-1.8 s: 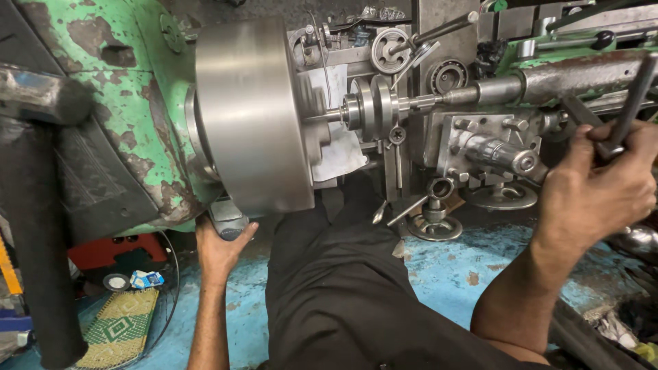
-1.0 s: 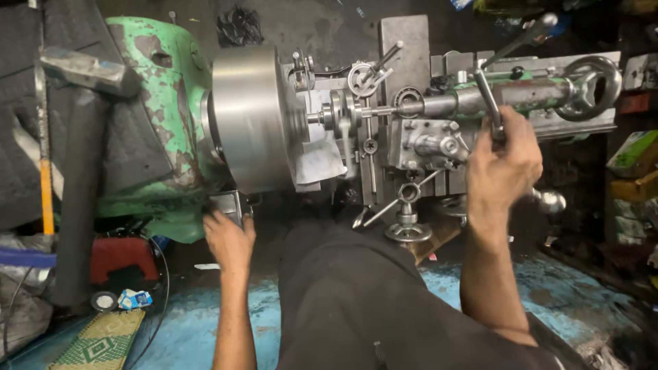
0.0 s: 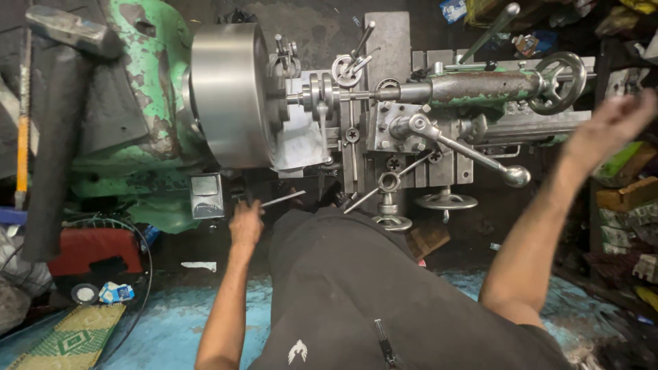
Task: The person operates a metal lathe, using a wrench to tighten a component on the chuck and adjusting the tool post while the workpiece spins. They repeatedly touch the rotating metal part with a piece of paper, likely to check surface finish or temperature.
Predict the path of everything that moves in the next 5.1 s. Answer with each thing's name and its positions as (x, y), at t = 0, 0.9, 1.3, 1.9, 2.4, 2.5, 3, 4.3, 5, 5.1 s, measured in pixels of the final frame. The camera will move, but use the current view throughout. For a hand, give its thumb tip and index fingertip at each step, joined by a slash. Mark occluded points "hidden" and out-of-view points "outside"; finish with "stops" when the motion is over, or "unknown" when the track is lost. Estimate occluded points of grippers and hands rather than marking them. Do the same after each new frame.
T-handle chuck key: (265, 203) (250, 181) stops
white sheet of paper: (301, 125) (301, 125) (311, 124) (326, 106) (315, 109) (311, 117) (316, 111) (318, 104) stops
left hand: (262, 208)/(261, 199) (319, 167)/(325, 170) (324, 146)/(337, 153) (338, 136)/(341, 157) (331, 140)/(334, 151) (330, 142)/(334, 153) (345, 139)/(344, 160) (201, 77)/(187, 46) (190, 65)/(190, 36) (188, 65)/(190, 37)
right hand: (620, 92)/(644, 78) (565, 53)/(589, 39) (501, 62)/(491, 57) (498, 59)/(486, 57) (500, 61)/(486, 60) (499, 61)/(487, 61) (500, 60)/(487, 58) (439, 74)/(431, 55) (367, 79)/(347, 45) (367, 77)/(352, 38)

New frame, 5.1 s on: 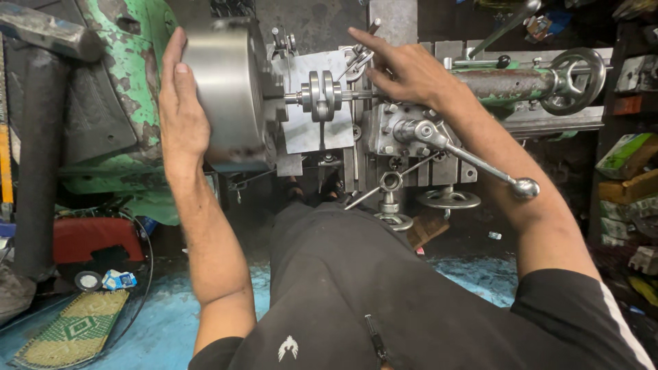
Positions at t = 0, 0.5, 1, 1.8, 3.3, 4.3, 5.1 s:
left hand: (178, 65)/(178, 31) (220, 171)/(203, 151) (191, 191)/(177, 187) (210, 146)/(188, 120) (184, 45)/(187, 15) (229, 168)/(204, 152) (191, 97)/(166, 94)
right hand: (371, 72)/(355, 30) (439, 51)/(426, 46) (440, 50)/(432, 47) (445, 46)/(438, 45) (451, 46)/(442, 44) (449, 46)/(440, 45) (461, 43)/(462, 37)

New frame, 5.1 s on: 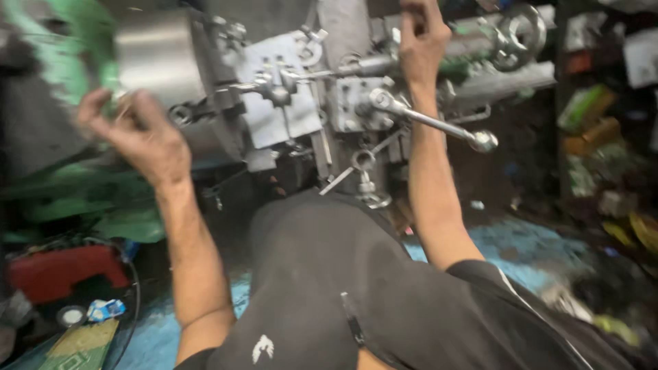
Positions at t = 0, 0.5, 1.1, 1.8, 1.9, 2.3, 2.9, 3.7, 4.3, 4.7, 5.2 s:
black-handled sledge hammer: outside outside outside (6, 148) (8, 151) (168, 145) (364, 168) (347, 121) (307, 142) (132, 99) (48, 150)
short steel punch: hidden hidden hidden (162, 299) (164, 297) (153, 228) (266, 47) (280, 49) (168, 126) (26, 123) outside
round steel lathe chuck: (177, 90) (172, 91) (193, 95) (181, 95) stops
left hand: (142, 100)/(114, 99) (179, 165)/(162, 161) (188, 154)/(181, 142) (159, 294)/(171, 280) (163, 293)/(174, 279) (163, 232)/(161, 210) (277, 57)/(274, 31) (284, 58)/(281, 37) (171, 151)/(159, 121) (25, 128)/outside outside
right hand: (408, 13)/(408, 7) (417, 120)/(423, 107) (392, 168)/(393, 156) (13, 185)/(19, 191) (19, 194)/(28, 194) (225, 211)/(207, 177) (342, 167)/(356, 135) (322, 103)/(325, 76) (284, 135)/(278, 79) (104, 102)/(37, 15) (95, 135)/(51, 85)

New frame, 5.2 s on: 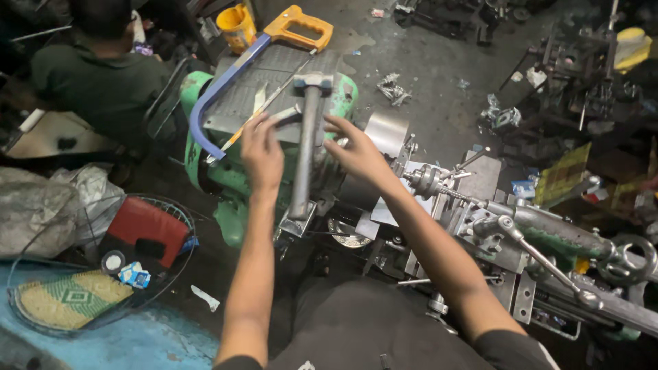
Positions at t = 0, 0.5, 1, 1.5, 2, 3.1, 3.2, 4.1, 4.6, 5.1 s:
white sheet of paper: (401, 195) (401, 195) (401, 195) (401, 195) (401, 195) (401, 195) (401, 195) (406, 195) (411, 192) (415, 190)
left hand: (272, 131)/(274, 122) (305, 224)/(288, 210) (305, 220)/(287, 204) (299, 230)/(279, 202) (300, 230)/(281, 202) (361, 249)/(361, 239) (384, 252)/(385, 251) (394, 219)/(396, 230) (402, 229)/(396, 244) (362, 248)/(355, 252)

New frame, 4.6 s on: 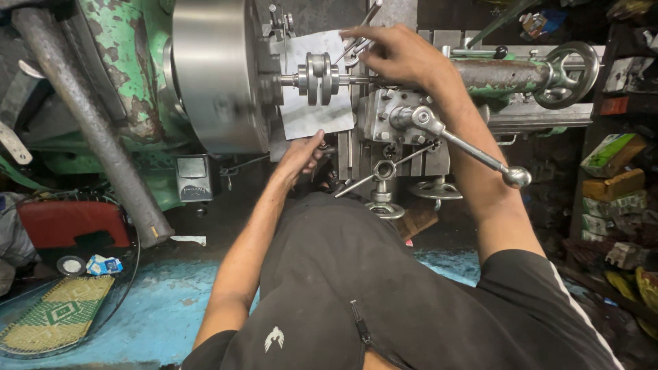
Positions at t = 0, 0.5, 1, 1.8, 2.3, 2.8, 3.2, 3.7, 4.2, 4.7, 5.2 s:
left hand: (323, 130)/(325, 147) (286, 177)/(282, 180) (183, 177)/(166, 175) (217, 182)/(185, 167) (173, 206)/(190, 182) (211, 172)/(183, 161) (183, 78)/(163, 36) (169, 38)/outside (169, 39)/outside (168, 40)/outside (168, 33)/outside
right hand: (366, 57)/(345, 34) (427, 47)/(415, 39) (431, 42)/(421, 35) (435, 39)/(427, 33) stops

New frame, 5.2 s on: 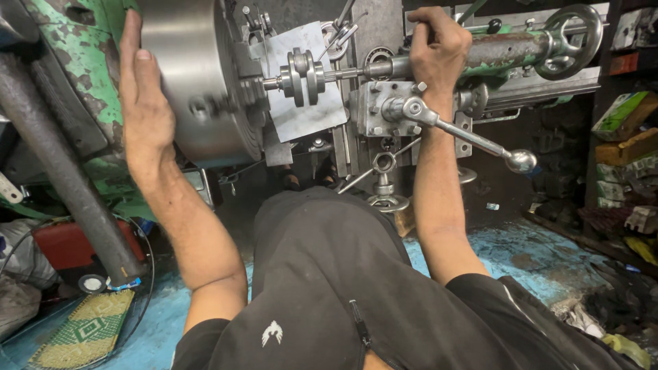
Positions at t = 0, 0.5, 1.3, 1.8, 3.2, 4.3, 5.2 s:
black-handled sledge hammer: (58, 152) (58, 152) (58, 152) (58, 152) (376, 135) (328, 116) (55, 108)
round steel lathe chuck: (195, 81) (197, 83) (202, 83) (204, 92) stops
left hand: (141, 51)/(132, 13) (178, 146)/(172, 154) (196, 153)/(190, 139) (140, 184)/(170, 159) (268, 173)/(261, 157) (315, 216)/(289, 170) (89, 191)/(21, 168)
right hand: (425, 20)/(414, 15) (425, 21)/(415, 16) (459, 52)/(456, 46) (468, 139)/(467, 136) (359, 150)/(364, 114) (309, 157)/(318, 110) (602, 37)/(616, 21)

